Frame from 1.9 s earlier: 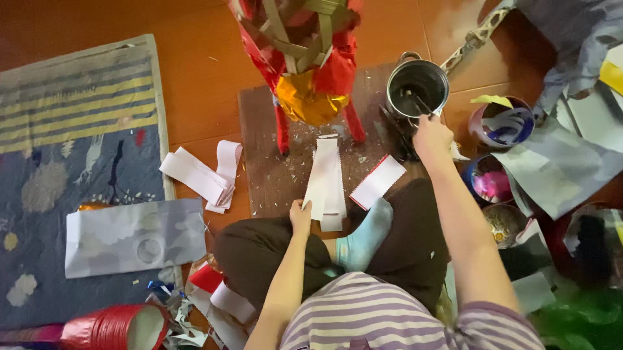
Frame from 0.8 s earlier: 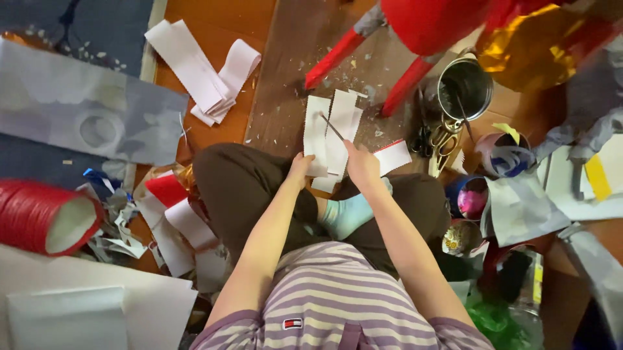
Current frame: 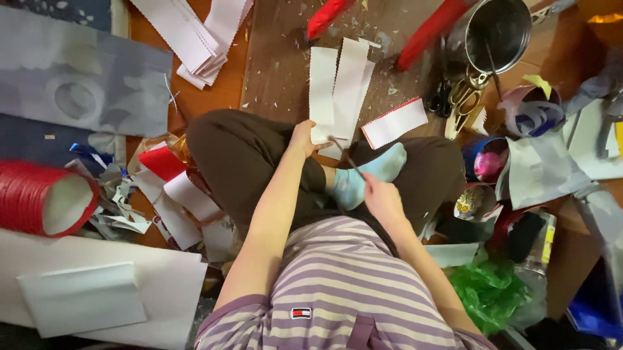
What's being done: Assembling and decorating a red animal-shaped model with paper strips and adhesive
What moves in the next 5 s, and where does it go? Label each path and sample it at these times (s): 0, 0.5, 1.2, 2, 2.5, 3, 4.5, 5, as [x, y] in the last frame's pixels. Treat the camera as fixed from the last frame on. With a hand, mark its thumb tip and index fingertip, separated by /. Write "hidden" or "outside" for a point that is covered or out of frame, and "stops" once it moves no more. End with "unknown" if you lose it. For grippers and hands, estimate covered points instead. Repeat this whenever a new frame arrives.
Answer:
thin glue spreader stick: [348, 158] [346, 100] [351, 88] [489, 73] [540, 103] stops
red paper strip with white back: [322, 92] [322, 98] [328, 101] [337, 101] [400, 116] [399, 134] hidden hidden
left hand: [315, 123]/[309, 125] [320, 125]/[314, 125] [317, 131]/[312, 108] [326, 120]/[331, 97] [388, 117]/[382, 128] [378, 135]/[386, 131] unknown
right hand: [368, 185]/[362, 177] [366, 134]/[357, 119] [361, 127]/[354, 106] [473, 109]/[475, 100] [410, 124]/[411, 118] [417, 135]/[414, 138] outside outside

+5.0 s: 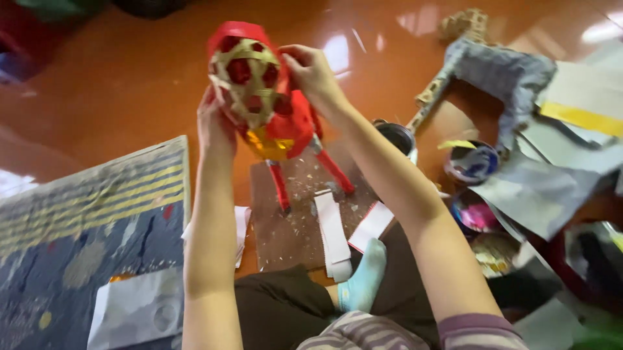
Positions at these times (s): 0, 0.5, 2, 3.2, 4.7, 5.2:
thin glue spreader stick: [381, 162] [381, 162] [381, 162] [372, 171] [317, 266] [309, 228]
red paper strip with white back: [332, 227] [332, 227] [332, 227] [329, 230] [319, 231] [324, 239]
left hand: [233, 91]/[230, 76] [229, 98]/[246, 87] [343, 261]/[320, 254] [322, 253]/[319, 251] [321, 249]/[325, 255] [325, 254]/[330, 259]
right hand: [283, 57]/[273, 54] [285, 69]/[275, 61] [361, 221]/[356, 214] [395, 196]/[390, 189] [356, 292]/[349, 280] [334, 244]/[334, 240]

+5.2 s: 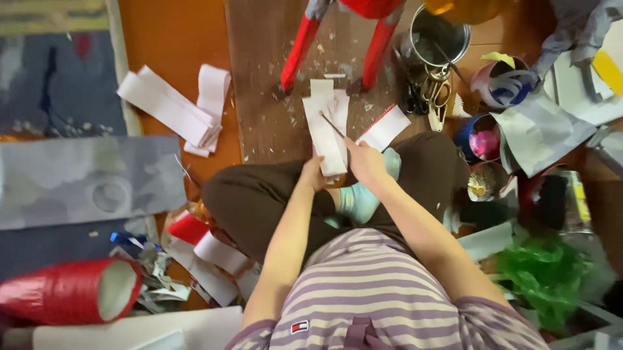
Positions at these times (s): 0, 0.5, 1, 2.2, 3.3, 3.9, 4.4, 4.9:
thin glue spreader stick: [334, 126] [337, 115] [324, 121] [435, 67] stops
red paper strip with white back: [325, 135] [330, 137] [329, 133] [411, 141] outside outside outside hidden
left hand: [325, 154]/[324, 157] [328, 154]/[322, 157] [326, 152]/[319, 153] [366, 134]/[350, 107] outside outside outside [285, 137]/[289, 127]
right hand: [351, 149]/[349, 143] [350, 140]/[345, 132] [343, 140]/[337, 135] [411, 120]/[415, 117] outside outside outside [336, 141]/[333, 132]

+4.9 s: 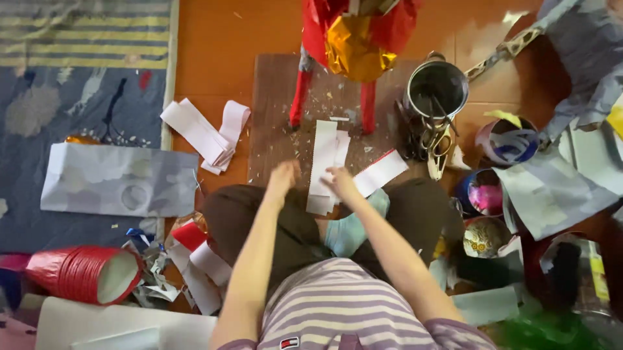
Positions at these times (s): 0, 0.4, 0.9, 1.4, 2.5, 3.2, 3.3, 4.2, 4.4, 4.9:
thin glue spreader stick: [431, 117] [431, 117] [421, 115] [412, 116] [321, 146] [323, 209] [337, 210] [326, 157] [329, 142] [339, 186]
red paper strip with white back: [324, 157] [320, 147] [315, 151] [313, 155] [307, 161] [307, 155] [307, 154] [308, 158] [308, 162] [300, 166]
left hand: [284, 166]/[289, 158] [302, 175]/[303, 180] [310, 178]/[309, 177] [306, 177]/[304, 178] [311, 185]/[310, 182] [306, 181]/[304, 184] [306, 181]/[308, 182] [309, 181]/[309, 181] [311, 182]/[310, 181] [309, 169]/[314, 165]
right hand: [328, 176]/[327, 168] [317, 183]/[319, 182] [408, 120]/[412, 121] [408, 140]/[414, 128] [334, 174]/[326, 162] [343, 234]/[337, 223] [354, 232]/[350, 222] [338, 182]/[329, 166] [339, 170]/[335, 155] [366, 208]/[357, 193]

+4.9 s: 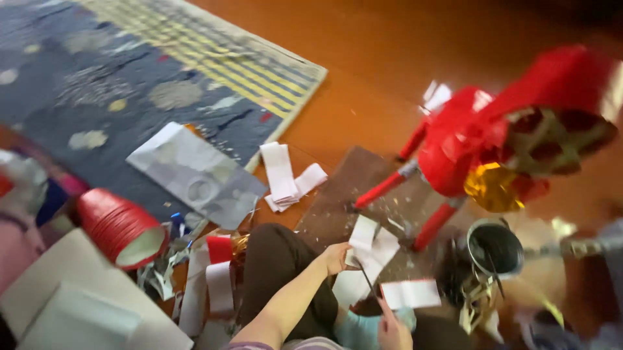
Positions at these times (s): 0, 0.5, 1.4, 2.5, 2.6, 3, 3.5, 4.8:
thin glue spreader stick: [367, 279] [481, 260] hidden hidden hidden hidden hidden [470, 260]
red paper strip with white back: [361, 240] [379, 244] [435, 244] [541, 112] [543, 112] [529, 111] [529, 117] hidden
red paper strip with white back: [350, 289] [350, 289] [350, 289] [350, 289] [350, 289] [350, 289] [350, 289] [359, 250]
left hand: [355, 248]/[361, 247] [368, 237]/[368, 235] [365, 226]/[375, 220] [484, 66]/[472, 90] [496, 69]/[483, 92] [502, 73]/[497, 85] [481, 102]/[485, 112] [344, 272]/[337, 258]
right hand: [389, 315]/[387, 294] [482, 271]/[486, 261] [507, 269]/[508, 269] outside/[604, 137] [618, 123]/[599, 134] [583, 120]/[581, 117] [592, 147]/[576, 119] [459, 281]/[464, 276]

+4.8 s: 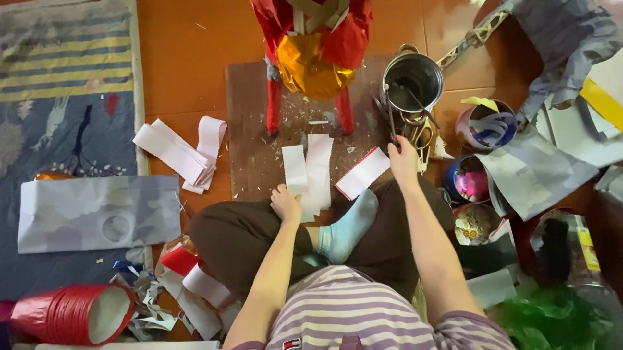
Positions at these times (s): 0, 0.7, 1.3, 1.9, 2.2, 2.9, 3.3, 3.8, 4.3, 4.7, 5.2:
thin glue spreader stick: [391, 117] [347, 189] [301, 199] [323, 218] [302, 170] [305, 159] [305, 171] [310, 171] [409, 105] [416, 102] [428, 128]
red paper strip with white back: [296, 175] [290, 171] [296, 173] [294, 172] [290, 175] [294, 177] [297, 178] [296, 177] [300, 172] [289, 164] [314, 165]
left hand: [301, 198]/[287, 191] [293, 187]/[287, 181] [301, 197]/[300, 198] [295, 194]/[294, 197] [298, 191]/[293, 194] [297, 194]/[295, 196] [297, 196]/[295, 197] [297, 195]/[296, 195] [292, 167]/[302, 168] [277, 160]/[283, 163] [292, 154]/[309, 159]
right hand: [391, 143]/[394, 135] [354, 192]/[347, 187] [333, 219]/[324, 209] [349, 245]/[342, 235] [327, 195]/[319, 183] [328, 189]/[317, 175] [329, 199]/[317, 184] [333, 202]/[323, 181] [413, 127]/[412, 118] [410, 114]/[408, 116] [318, 169]/[322, 166]

